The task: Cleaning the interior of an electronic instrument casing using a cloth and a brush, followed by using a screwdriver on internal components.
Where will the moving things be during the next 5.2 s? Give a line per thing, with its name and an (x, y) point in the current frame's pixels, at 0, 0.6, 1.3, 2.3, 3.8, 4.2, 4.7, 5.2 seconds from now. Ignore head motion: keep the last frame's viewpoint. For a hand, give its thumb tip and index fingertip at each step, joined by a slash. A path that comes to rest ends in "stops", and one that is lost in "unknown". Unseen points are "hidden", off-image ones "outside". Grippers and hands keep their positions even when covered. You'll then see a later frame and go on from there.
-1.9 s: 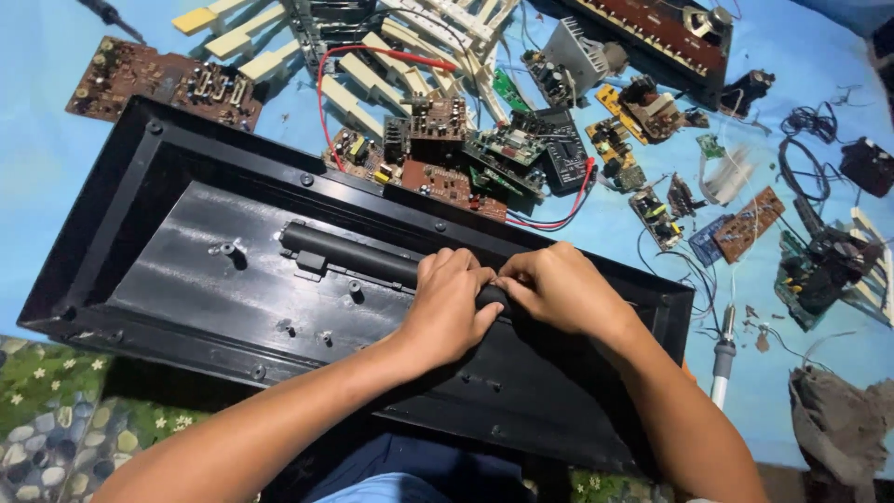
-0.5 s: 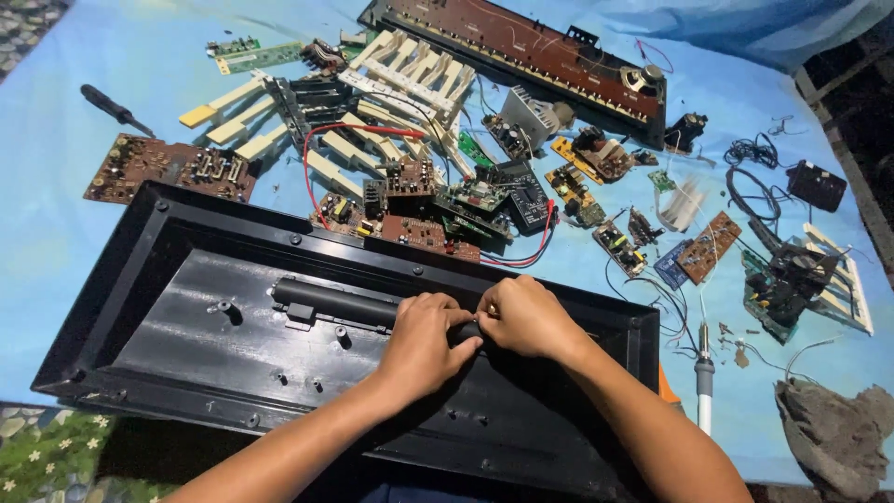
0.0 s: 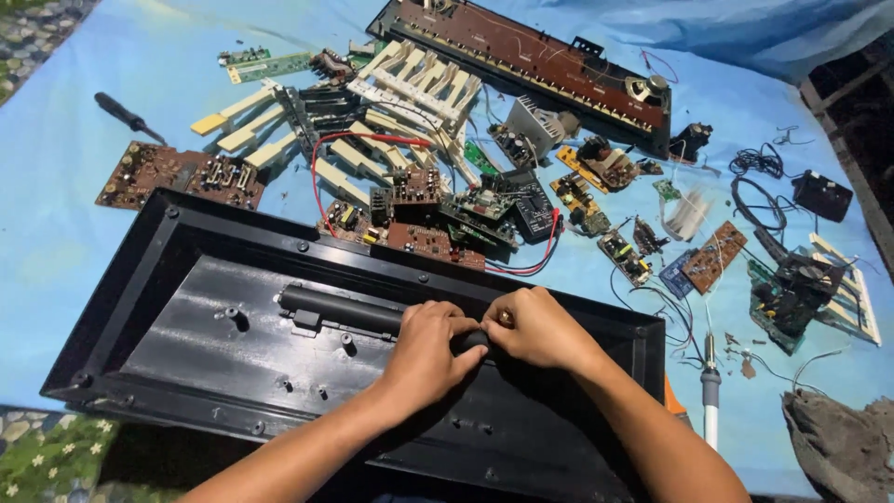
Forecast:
small metal screwdriver: (508, 320) (505, 318) (556, 285) (658, 239) (515, 342) (510, 343) (503, 345) (495, 350)
left hand: (479, 352)/(474, 331) (476, 350)/(474, 334) (475, 346)/(472, 326) (437, 339)/(450, 313) (444, 346)/(451, 318) (398, 332)/(404, 302) (386, 333)/(371, 302) (376, 322)/(370, 301)
right hand: (491, 325)/(492, 333) (485, 325)/(490, 335) (538, 296)/(539, 295) (641, 251)/(631, 234) (508, 333)/(503, 310) (507, 332)/(503, 312) (498, 336)/(507, 330) (484, 340)/(500, 337)

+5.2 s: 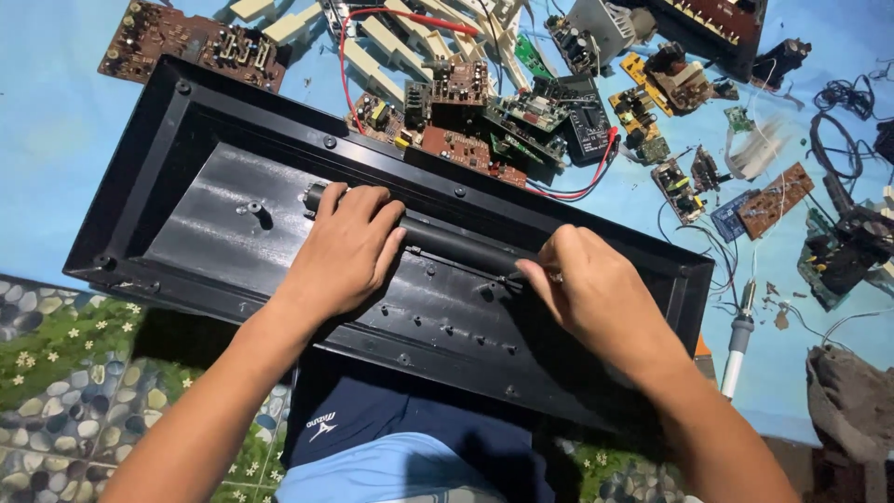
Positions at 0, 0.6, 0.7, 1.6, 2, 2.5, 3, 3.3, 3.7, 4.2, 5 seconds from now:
small metal screwdriver: (539, 277) (542, 264) (537, 266) (527, 251) (525, 249) (525, 249) (524, 243) (529, 246) (526, 246) (537, 235) (539, 240)
left hand: (405, 230)/(400, 206) (409, 222)/(407, 198) (409, 220)/(407, 196) (400, 204)/(397, 182) (397, 200)/(395, 178) (395, 205)/(391, 181) (396, 205)/(390, 180) (395, 205)/(390, 180) (393, 206)/(390, 180) (394, 206)/(389, 180) (405, 204)/(403, 183)
right hand: (527, 264)/(546, 262) (536, 256)/(556, 244) (541, 257)/(558, 252) (537, 252)/(533, 209) (532, 245)/(541, 228) (529, 243)/(545, 221) (531, 233)/(553, 219) (527, 240)/(543, 215) (528, 239)/(544, 218) (526, 240)/(547, 212) (543, 239)/(557, 213)

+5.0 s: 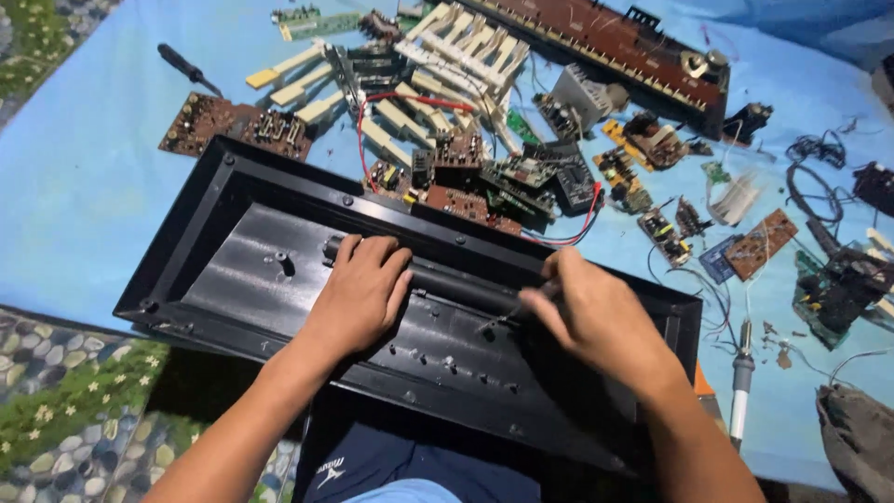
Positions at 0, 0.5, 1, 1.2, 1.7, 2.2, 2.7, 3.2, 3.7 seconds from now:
small metal screwdriver: (531, 303) (530, 315) (562, 293) (548, 312) (590, 314) (602, 316) (603, 335) (636, 282) (661, 241)
right hand: (534, 303)/(545, 279) (536, 312)/(539, 293) (546, 305)/(542, 289) (529, 320)/(516, 307) (511, 318)/(512, 322) (520, 328)/(523, 332) (515, 343)/(524, 349) (612, 270)/(619, 268) (652, 249)/(652, 243)

